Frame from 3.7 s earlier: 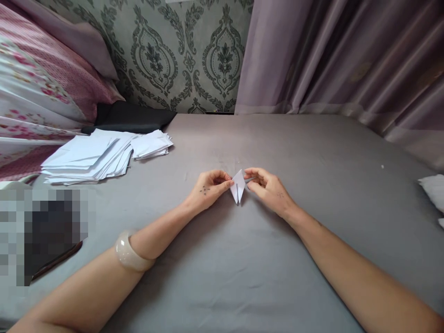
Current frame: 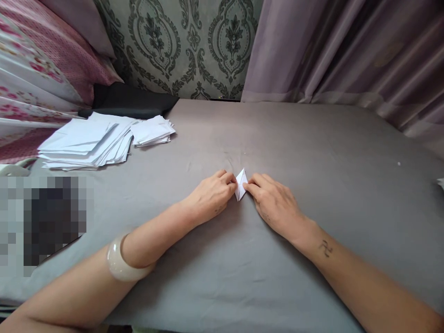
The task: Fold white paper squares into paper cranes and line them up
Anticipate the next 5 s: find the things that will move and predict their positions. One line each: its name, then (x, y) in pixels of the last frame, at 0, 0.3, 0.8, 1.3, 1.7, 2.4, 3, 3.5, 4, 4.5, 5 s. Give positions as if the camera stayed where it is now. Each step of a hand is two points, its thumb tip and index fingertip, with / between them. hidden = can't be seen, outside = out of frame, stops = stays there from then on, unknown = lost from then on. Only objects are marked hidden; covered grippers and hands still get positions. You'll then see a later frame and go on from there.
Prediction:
white folded paper crane: (241, 184) (241, 185) (242, 186) (247, 165) (249, 167) (246, 179) (243, 177) (242, 179) (246, 184) (249, 184) (244, 174)
left hand: (228, 191)/(235, 192) (225, 188)/(235, 188) (240, 183)/(235, 183) (243, 173)/(238, 171) (243, 172)/(240, 170) (249, 180)/(244, 180) (248, 177)/(238, 175) (249, 177)/(245, 177) (253, 182)/(248, 183) (255, 189)/(250, 184) (246, 174)/(246, 178)
right hand: (251, 190)/(245, 194) (255, 191)/(247, 195) (258, 184)/(247, 186) (255, 176)/(255, 172) (255, 170)/(251, 173) (249, 179)/(247, 182) (249, 182)/(246, 172) (247, 180)/(248, 172) (253, 174)/(253, 179) (254, 170)/(254, 183) (252, 171)/(247, 172)

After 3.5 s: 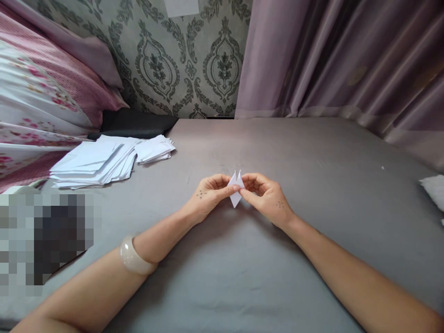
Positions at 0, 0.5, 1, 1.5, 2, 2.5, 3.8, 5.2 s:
left hand: (240, 186)/(238, 186) (245, 191)/(241, 192) (247, 197)/(243, 193) (238, 184)/(239, 188) (237, 182)/(234, 181) (235, 180)/(232, 177) (232, 192)/(231, 197) (231, 193)/(237, 196)
right hand: (239, 189)/(240, 182) (243, 183)/(245, 188) (245, 180)/(246, 192) (243, 180)/(239, 182) (240, 188)/(240, 193) (240, 184)/(237, 188) (243, 191)/(239, 197) (242, 194)/(235, 194)

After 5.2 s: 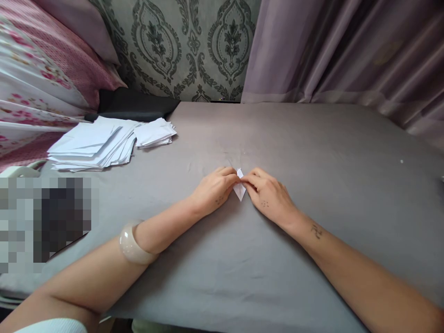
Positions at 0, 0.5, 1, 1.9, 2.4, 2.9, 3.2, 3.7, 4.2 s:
white folded paper crane: (240, 185) (240, 184) (242, 182) (239, 178) (241, 172) (241, 187) (240, 189) (239, 181) (239, 181)
left hand: (235, 182)/(241, 185) (229, 190)/(234, 193) (244, 190)/(243, 189) (239, 188)/(234, 188) (235, 166)/(237, 174) (238, 181)/(234, 186) (229, 188)/(238, 186) (233, 185)/(235, 187) (236, 182)/(233, 187)
right hand: (247, 183)/(239, 183) (258, 189)/(249, 191) (257, 185)/(247, 185) (250, 182)/(247, 176) (244, 171)/(251, 166) (248, 182)/(247, 175) (253, 189)/(242, 189) (247, 184)/(246, 191) (246, 183)/(247, 187)

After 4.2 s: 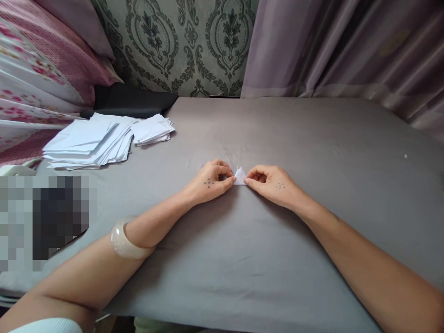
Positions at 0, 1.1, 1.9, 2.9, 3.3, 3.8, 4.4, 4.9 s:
left hand: (236, 179)/(233, 184) (236, 181)/(233, 186) (238, 182)/(233, 186) (235, 182)/(232, 180) (237, 183)/(242, 186) (231, 191)/(232, 192) (223, 178)/(231, 175) (234, 179)/(233, 173)
right hand: (246, 180)/(247, 184) (244, 180)/(248, 187) (243, 183)/(250, 188) (244, 183)/(249, 188) (247, 182)/(249, 181) (253, 187)/(242, 189) (246, 186)/(246, 183) (255, 187)/(248, 187)

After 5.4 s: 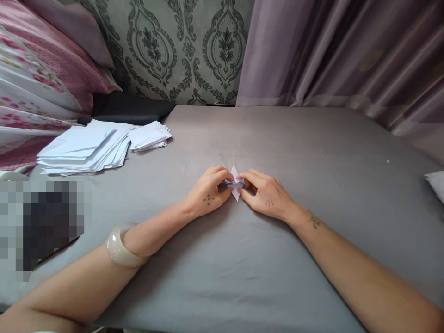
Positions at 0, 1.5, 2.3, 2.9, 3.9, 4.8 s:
left hand: (230, 188)/(235, 185) (223, 181)/(233, 168) (238, 180)/(236, 180) (237, 179)/(237, 181) stops
right hand: (244, 190)/(237, 182) (253, 177)/(248, 172) (252, 175)/(246, 176) (248, 178)/(240, 180) (238, 176)/(239, 178) (241, 178)/(247, 180)

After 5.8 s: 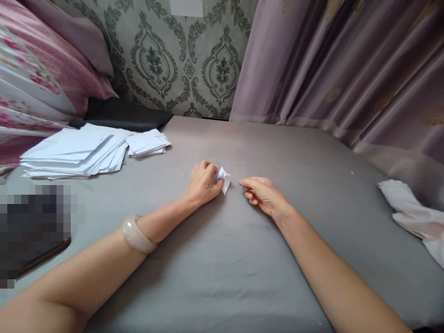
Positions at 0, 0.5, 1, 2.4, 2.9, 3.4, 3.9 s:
left hand: (220, 180)/(218, 175) (217, 179)/(223, 178) (219, 180)/(222, 175) (231, 179)/(231, 180) stops
right hand: (239, 183)/(245, 186) (242, 182)/(245, 184) (236, 185)/(235, 181) (240, 181)/(235, 179) (239, 182)/(234, 179) (231, 172)/(233, 182) (233, 174)/(236, 179)

